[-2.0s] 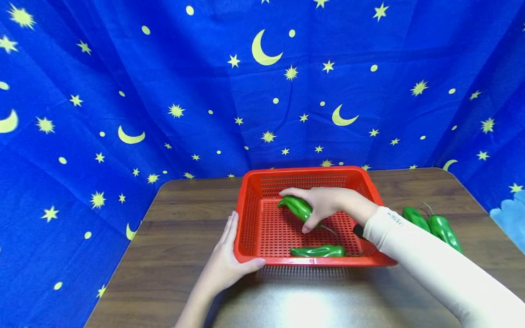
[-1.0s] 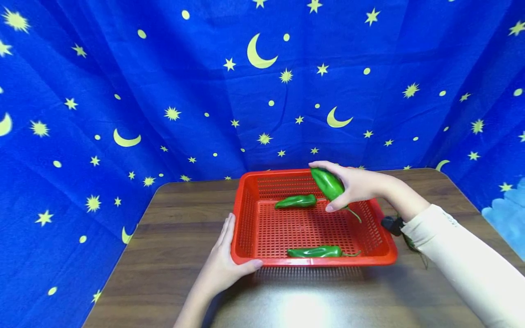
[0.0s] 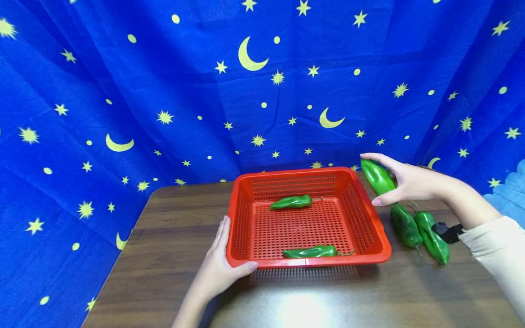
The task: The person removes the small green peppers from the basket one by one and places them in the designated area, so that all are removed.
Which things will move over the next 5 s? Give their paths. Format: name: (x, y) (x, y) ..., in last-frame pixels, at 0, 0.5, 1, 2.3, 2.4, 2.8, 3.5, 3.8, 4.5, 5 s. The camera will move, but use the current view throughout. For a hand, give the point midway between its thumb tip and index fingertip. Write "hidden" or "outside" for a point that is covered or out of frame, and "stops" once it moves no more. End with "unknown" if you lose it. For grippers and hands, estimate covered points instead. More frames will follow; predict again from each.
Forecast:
green pepper: (378, 179) (406, 179) (410, 183) (418, 224) (417, 225) (416, 228) (415, 235) stops
right hand: (366, 178) (396, 177) (398, 180) (405, 221) (405, 223) (405, 222) (394, 200) (380, 190) (335, 178) (312, 178)

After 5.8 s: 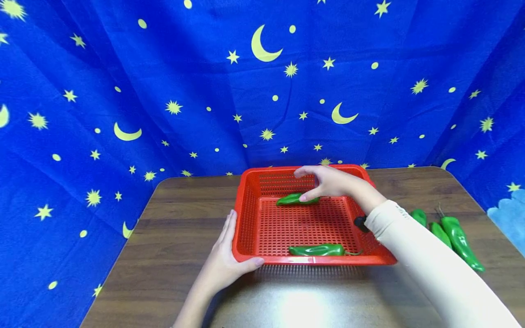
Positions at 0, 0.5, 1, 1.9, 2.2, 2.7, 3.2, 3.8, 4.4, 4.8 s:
green pepper: (296, 200) (296, 200) (296, 202) (300, 205) (300, 205) (300, 194) (310, 184) (328, 175) (361, 176) (392, 185)
right hand: (295, 188) (296, 200) (298, 204) (303, 208) (302, 209) (301, 198) (312, 188) (329, 180) (363, 180) (396, 187)

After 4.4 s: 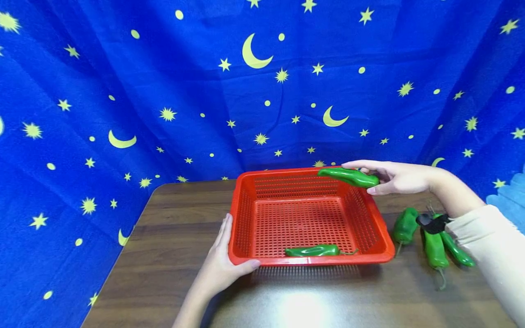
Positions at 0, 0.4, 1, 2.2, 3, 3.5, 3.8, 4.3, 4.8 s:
green pepper: (350, 177) (381, 185) (403, 195) (387, 197) (387, 204) stops
right hand: (353, 181) (385, 186) (407, 198) (385, 200) (385, 192) (377, 177) (362, 177) (344, 183) (333, 201)

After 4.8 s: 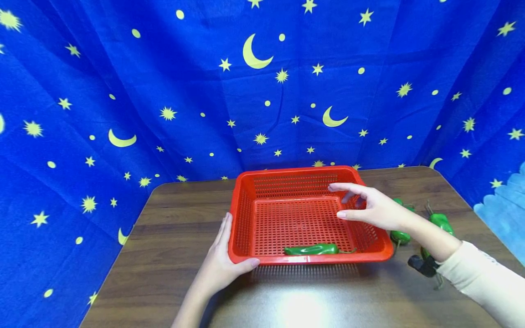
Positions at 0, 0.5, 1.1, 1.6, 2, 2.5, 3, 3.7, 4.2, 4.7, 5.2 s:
green pepper: (313, 250) (313, 250) (313, 250) (312, 247) (312, 240) (322, 216) (338, 205) (372, 197) (411, 206) (425, 220) (420, 229)
right hand: (332, 200) (315, 221) (309, 242) (311, 249) (310, 240) (322, 217) (338, 207) (371, 199) (411, 206) (426, 222) (421, 229)

